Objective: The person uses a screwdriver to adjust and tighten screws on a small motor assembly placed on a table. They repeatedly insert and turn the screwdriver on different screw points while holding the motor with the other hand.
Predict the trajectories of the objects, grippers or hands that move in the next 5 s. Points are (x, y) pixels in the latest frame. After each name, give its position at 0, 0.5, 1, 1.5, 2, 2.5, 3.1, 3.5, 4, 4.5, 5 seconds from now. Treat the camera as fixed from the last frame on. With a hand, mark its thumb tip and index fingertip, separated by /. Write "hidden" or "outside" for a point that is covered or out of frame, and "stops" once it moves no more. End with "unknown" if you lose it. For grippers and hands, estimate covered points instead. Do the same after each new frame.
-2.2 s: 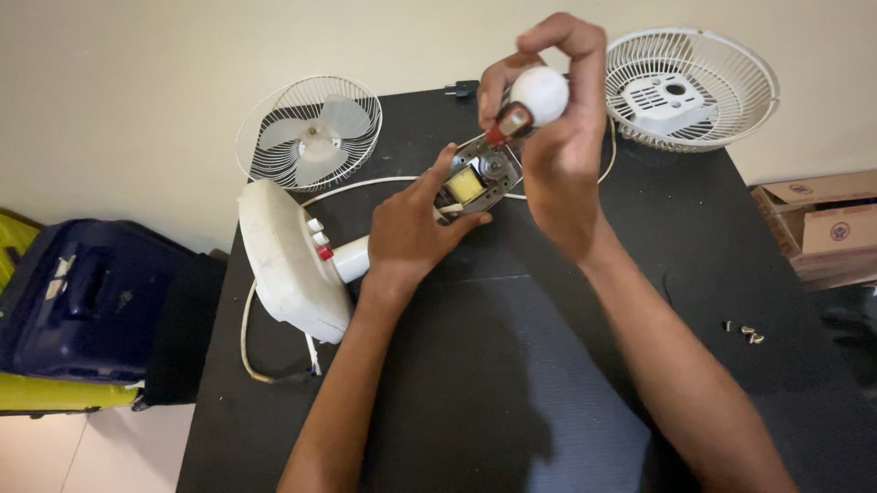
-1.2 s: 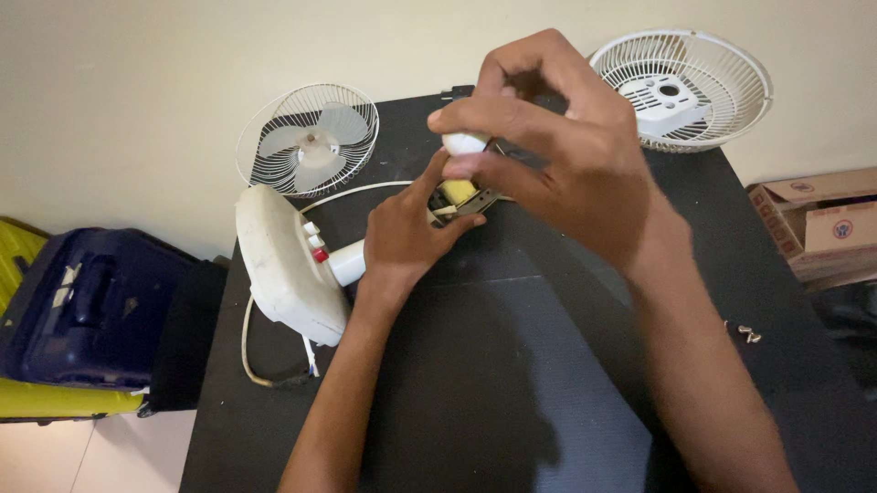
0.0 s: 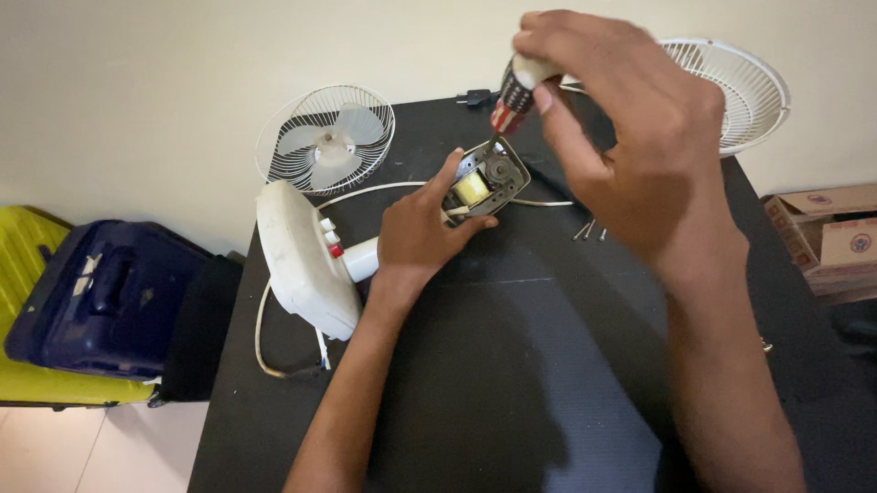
right hand: (558, 98)/(536, 52) (528, 105)/(530, 66) (489, 120)/(531, 84) (530, 98)/(543, 53) (534, 98)/(555, 59) (512, 108)/(535, 60) (530, 101)/(533, 66) (503, 111)/(521, 68) (522, 112)/(534, 69) (531, 108)/(537, 67) (486, 123)/(519, 71)

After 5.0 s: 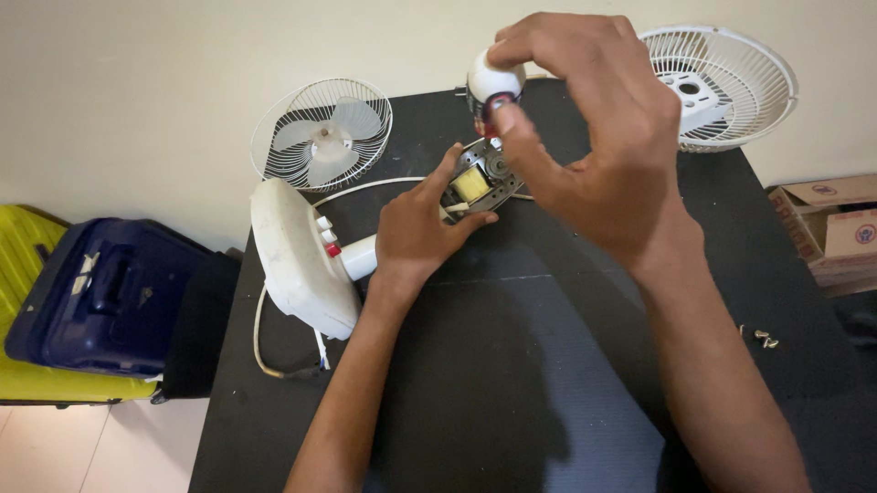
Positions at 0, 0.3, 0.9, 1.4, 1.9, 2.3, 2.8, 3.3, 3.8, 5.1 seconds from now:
screwdriver with stars-and-stripes handle: (495, 97) (498, 107) (503, 103) (510, 108) (490, 111) (507, 92) (499, 92) stops
right hand: (478, 116)/(511, 60) (468, 160)/(507, 93) (519, 109)/(505, 78) (519, 111)/(506, 72) (485, 128)/(481, 81) (528, 91)/(529, 42) (527, 92)/(514, 69) (516, 96)/(525, 46) (504, 100)/(513, 62) (495, 109)/(523, 64)

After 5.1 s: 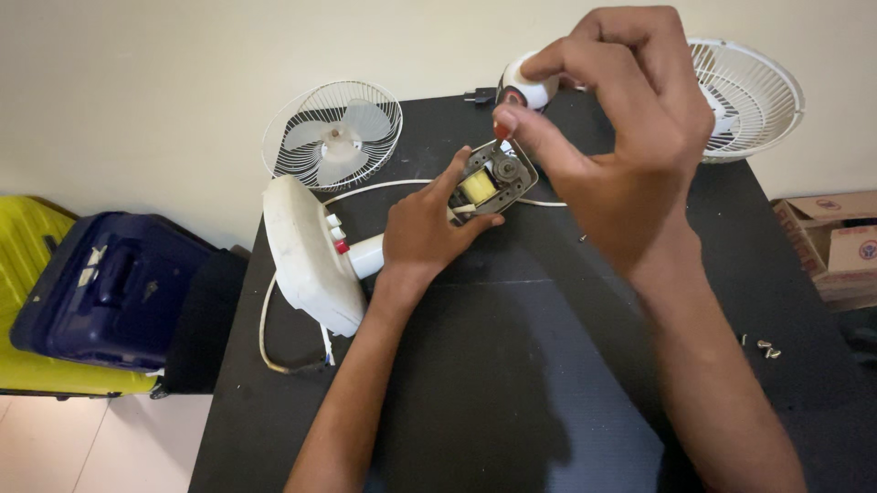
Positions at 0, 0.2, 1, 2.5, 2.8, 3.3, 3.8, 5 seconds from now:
screwdriver with stars-and-stripes handle: (517, 99) (513, 90) (524, 92) (510, 112) (503, 111) (506, 123) (511, 152) (536, 116)
left hand: (504, 222)/(465, 146) (506, 223)/(466, 146) (505, 223)/(466, 146) (478, 192)/(460, 149) (478, 193)/(463, 150) (496, 209)/(468, 160) (505, 220)/(481, 168) (478, 183)/(450, 158)
right hand: (512, 113)/(543, 69) (544, 103)/(545, 56) (523, 103)/(556, 57) (527, 115)/(525, 69) (491, 134)/(508, 61) (521, 135)/(500, 87) (483, 161)/(490, 109) (514, 121)/(548, 69)

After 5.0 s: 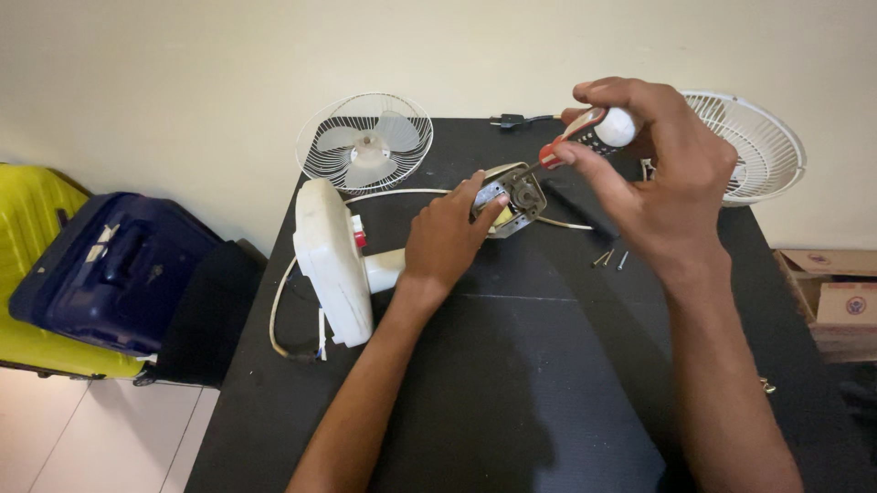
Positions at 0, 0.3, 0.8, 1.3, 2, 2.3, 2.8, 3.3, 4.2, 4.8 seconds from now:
screwdriver with stars-and-stripes handle: (578, 140) (561, 156) (590, 184) (590, 189) (594, 196) (581, 190) (586, 185) (594, 187) (597, 182) (589, 185)
right hand: (556, 142)/(595, 100) (553, 174)/(561, 130) (578, 185)/(600, 171) (579, 202)/(616, 167) (589, 202)/(627, 207) (581, 205)/(591, 169) (593, 194)/(614, 160) (607, 196)/(633, 174) (590, 194)/(638, 152) (561, 186)/(609, 143)

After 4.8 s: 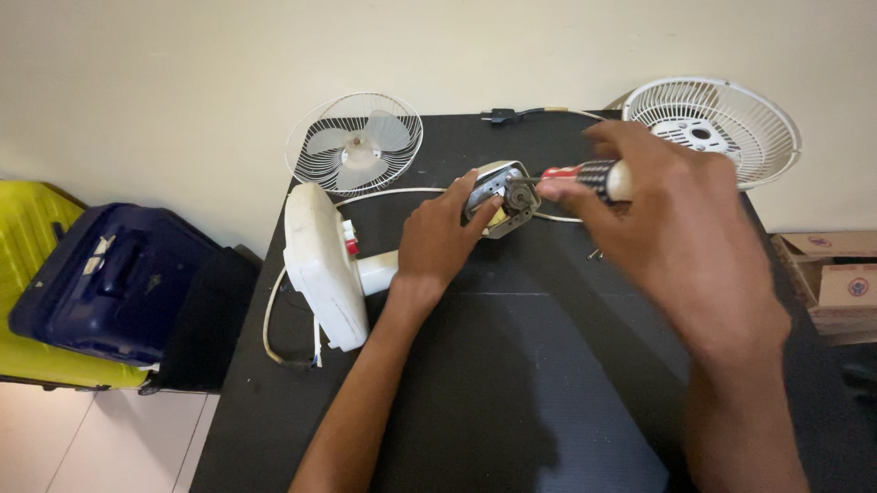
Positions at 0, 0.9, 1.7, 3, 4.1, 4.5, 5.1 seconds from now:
left hand: (498, 200)/(475, 173) (493, 198)/(478, 173) (489, 197)/(479, 174) (498, 242)/(489, 169) stops
right hand: (547, 181)/(594, 137) (566, 185)/(563, 139) (571, 172)/(596, 145) (576, 188)/(607, 169) (599, 179)/(617, 163) (570, 201)/(583, 145) (575, 184)/(598, 148)

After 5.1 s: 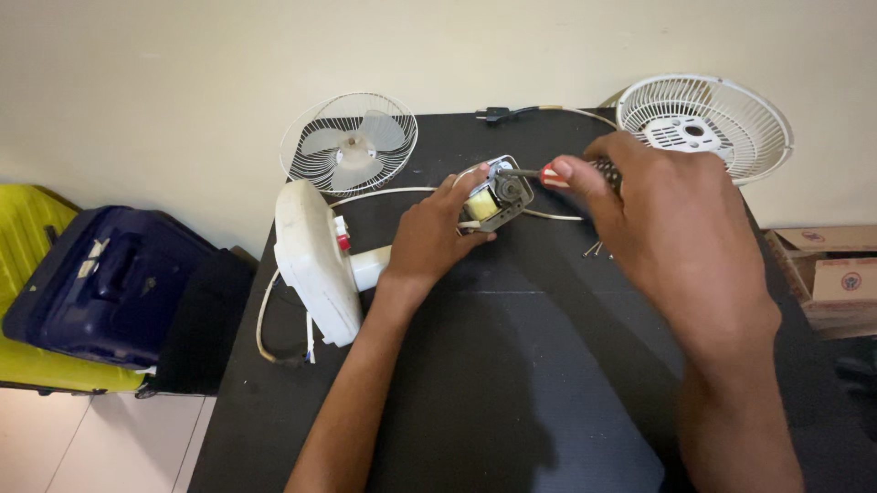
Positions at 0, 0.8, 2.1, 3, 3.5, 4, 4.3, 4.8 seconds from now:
right hand: (567, 181)/(590, 146) (558, 191)/(552, 131) (571, 181)/(598, 135) (545, 187)/(573, 110) (544, 180)/(570, 113) (536, 218)/(538, 134) (570, 187)/(588, 168) (578, 175)/(591, 173)

